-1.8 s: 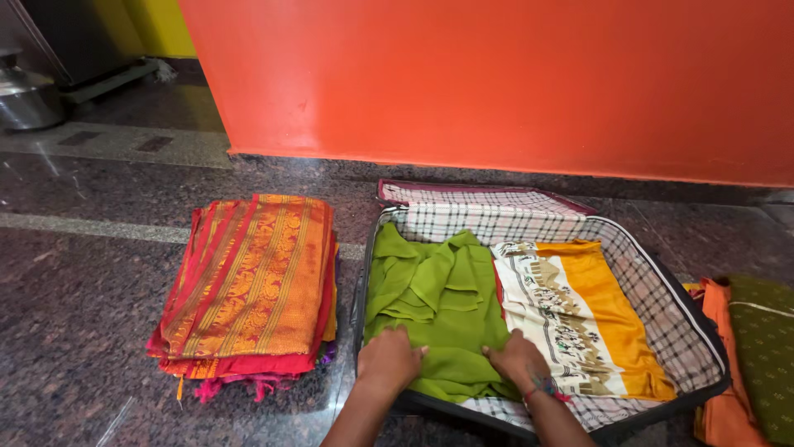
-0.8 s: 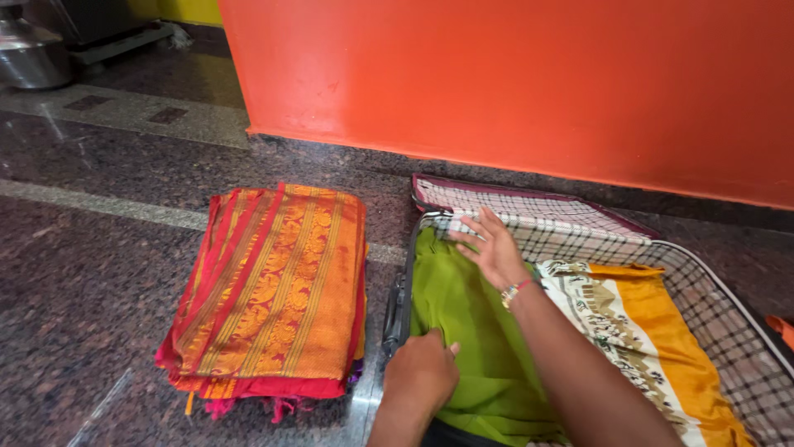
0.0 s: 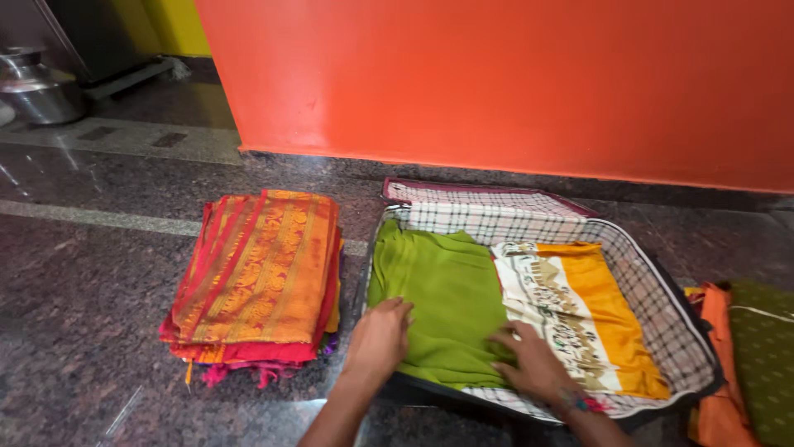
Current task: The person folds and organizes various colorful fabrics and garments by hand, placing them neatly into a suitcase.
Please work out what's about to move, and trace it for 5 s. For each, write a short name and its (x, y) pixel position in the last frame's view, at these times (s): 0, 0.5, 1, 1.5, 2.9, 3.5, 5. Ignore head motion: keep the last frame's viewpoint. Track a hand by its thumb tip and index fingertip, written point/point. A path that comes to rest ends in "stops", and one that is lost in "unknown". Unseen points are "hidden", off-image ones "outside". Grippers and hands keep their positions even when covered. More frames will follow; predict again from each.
lime green embroidered saree: (439, 304) (435, 303) (432, 293) (428, 301) (481, 308) (474, 303) (492, 307)
left hand: (410, 315)/(411, 303) (423, 382)/(392, 392) (372, 307)/(371, 323) (381, 308)/(376, 317) (416, 341)/(392, 349) (417, 341)/(395, 342) (444, 287)/(453, 259)
right hand: (497, 367)/(490, 336) (473, 383)/(471, 359) (390, 354)/(402, 327) (453, 296)/(442, 302) (602, 324)/(619, 326) (497, 336)/(485, 292) (475, 291)/(482, 268)

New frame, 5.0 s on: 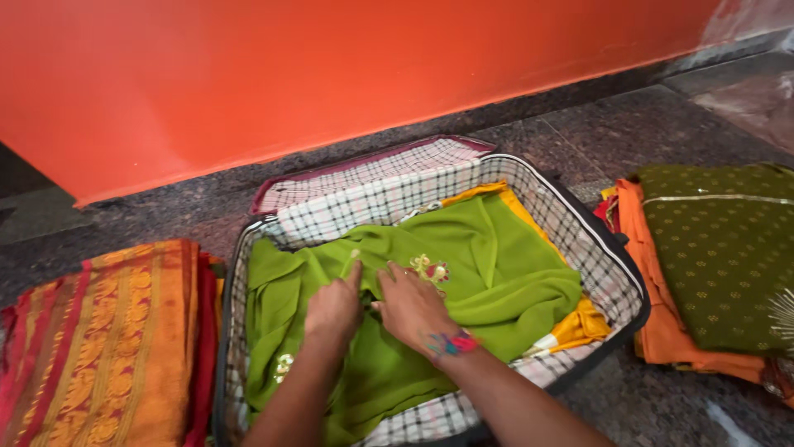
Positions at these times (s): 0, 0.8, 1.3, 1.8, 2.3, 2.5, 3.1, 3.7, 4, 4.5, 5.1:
lime green embroidered saree: (409, 308) (432, 287) (440, 289) (454, 284) (442, 297) (433, 305) (414, 320) (409, 319) (415, 318) (431, 307) (420, 310)
left hand: (352, 301)/(355, 262) (532, 196)/(523, 203) (495, 269)/(460, 235) (580, 317)/(572, 307) (406, 321)/(385, 276) (333, 384)/(326, 363) (291, 385)/(290, 362) (281, 373)/(282, 351) (315, 406)/(294, 353) (328, 419)/(314, 387) (329, 420)/(311, 390)
right hand: (380, 300)/(381, 269) (593, 249)/(590, 250) (581, 252)/(577, 254) (588, 242)/(575, 249) (533, 308)/(536, 294) (532, 303)/(536, 286) (464, 325)/(461, 310) (361, 405)/(364, 388) (399, 297)/(413, 320) (570, 246)/(570, 246) (355, 317)/(362, 257)

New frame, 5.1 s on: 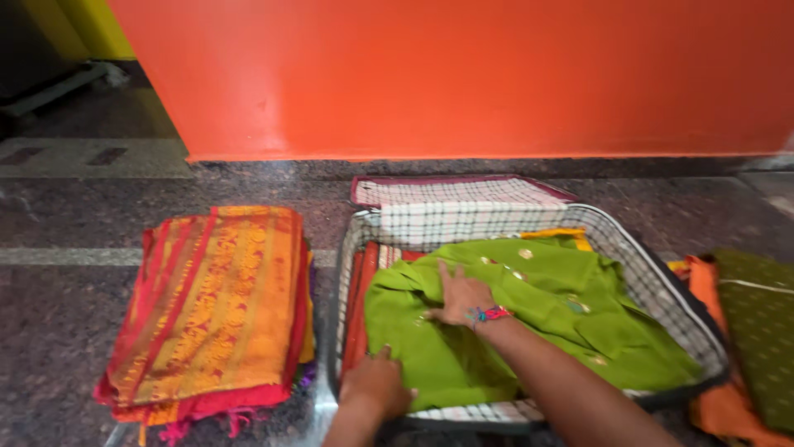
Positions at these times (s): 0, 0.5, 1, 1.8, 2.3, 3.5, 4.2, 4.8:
left hand: (418, 397)/(398, 368) (424, 390)/(399, 368) (426, 393)/(401, 368) (425, 382)/(397, 362) (412, 353)/(392, 355) (400, 355)/(374, 357) (402, 357)/(382, 346) (432, 301)/(432, 311)
right hand: (438, 315)/(452, 264) (418, 265)/(412, 239) (459, 301)/(468, 290) (482, 377)/(470, 368) (466, 365)/(463, 360) (589, 370)/(595, 371) (583, 367)/(587, 371) (584, 365)/(589, 368)

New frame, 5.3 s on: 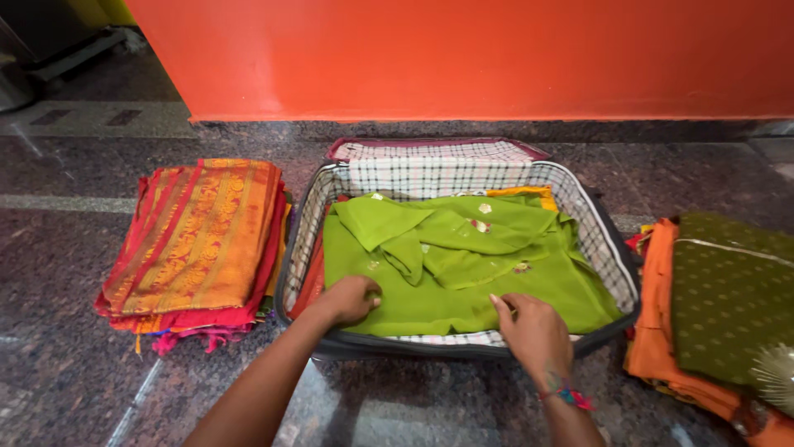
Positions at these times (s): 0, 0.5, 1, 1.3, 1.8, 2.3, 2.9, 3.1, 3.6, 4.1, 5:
left hand: (378, 302)/(376, 292) (360, 239)/(388, 197) (367, 192)/(370, 181) (370, 201)/(337, 190) (375, 237)/(366, 215) (381, 226)/(371, 227) (382, 235)/(382, 182) (384, 208)/(402, 193) (428, 186)/(435, 190) (446, 228)/(446, 203) (350, 304)/(336, 287)
right hand: (493, 299)/(501, 302) (442, 287)/(460, 224) (506, 175)/(517, 172) (509, 205)/(524, 201) (466, 267)/(472, 237) (465, 252)/(479, 219) (483, 246)/(493, 215) (487, 238)/(495, 222) (493, 207)/(520, 174) (469, 253)/(474, 236) (508, 282)/(513, 262)

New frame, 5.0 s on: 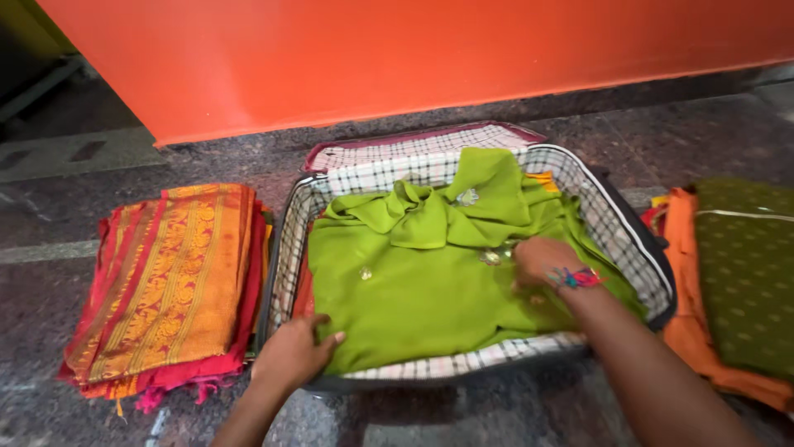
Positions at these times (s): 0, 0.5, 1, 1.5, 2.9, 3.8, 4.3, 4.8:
lime green embroidered saree: (453, 273) (436, 272) (429, 271) (418, 272) (445, 268) (450, 270) (456, 271) (460, 269)
left hand: (340, 339)/(324, 319) (330, 366)/(327, 330) (316, 333)/(329, 319) (304, 346)/(313, 341) (339, 278)/(320, 266) (412, 246)/(387, 242) (423, 230)/(426, 242) (449, 221)/(438, 229)
right hand: (516, 289)/(519, 264) (550, 322)/(535, 304) (559, 327)/(544, 301) (573, 285)/(568, 278) (558, 302)/(539, 289) (539, 302)/(537, 296) (537, 301)/(537, 290) (529, 308)/(532, 294)

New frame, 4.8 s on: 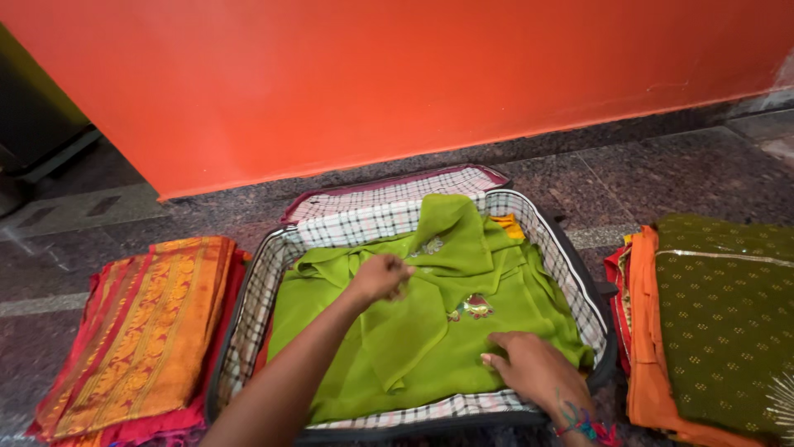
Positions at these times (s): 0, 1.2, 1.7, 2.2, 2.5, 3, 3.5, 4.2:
lime green embroidered saree: (422, 317) (425, 321) (421, 318) (423, 321) (423, 318) (421, 322) (408, 327) (411, 324)
left hand: (413, 269)/(406, 275) (315, 305)/(311, 258) (302, 276)/(309, 264) (378, 334)/(420, 298) (392, 342)/(407, 327) (336, 335)/(323, 308) (338, 360)/(325, 315) (334, 358)/(319, 311)
right hand: (483, 358)/(491, 342) (484, 362)/(493, 340) (487, 363)/(495, 339) (485, 368)/(493, 343) (489, 366)/(495, 342) (487, 369)/(493, 344) (484, 356)/(491, 333) (466, 304)/(474, 285)

